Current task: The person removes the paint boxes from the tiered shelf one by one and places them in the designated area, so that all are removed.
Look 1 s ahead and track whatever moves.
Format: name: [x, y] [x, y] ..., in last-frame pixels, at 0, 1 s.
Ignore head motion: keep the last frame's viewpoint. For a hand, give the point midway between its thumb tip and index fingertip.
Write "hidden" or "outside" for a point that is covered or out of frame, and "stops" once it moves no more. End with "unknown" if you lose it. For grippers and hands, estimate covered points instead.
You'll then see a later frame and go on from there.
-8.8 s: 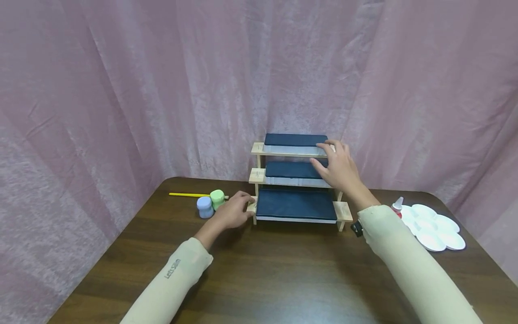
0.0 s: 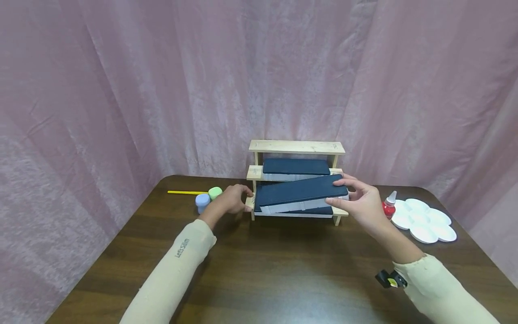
narrow paint box with dark blue lid: [303, 193] [299, 208]
right hand: [327, 190] [323, 202]

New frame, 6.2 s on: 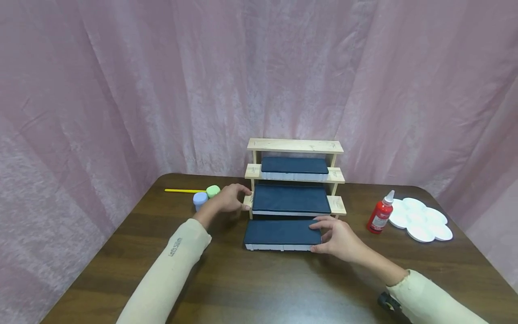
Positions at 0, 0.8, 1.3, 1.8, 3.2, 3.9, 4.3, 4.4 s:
right hand: [307, 237] [305, 240] [303, 241] [303, 239] [316, 231] [315, 205] [317, 189] [316, 186]

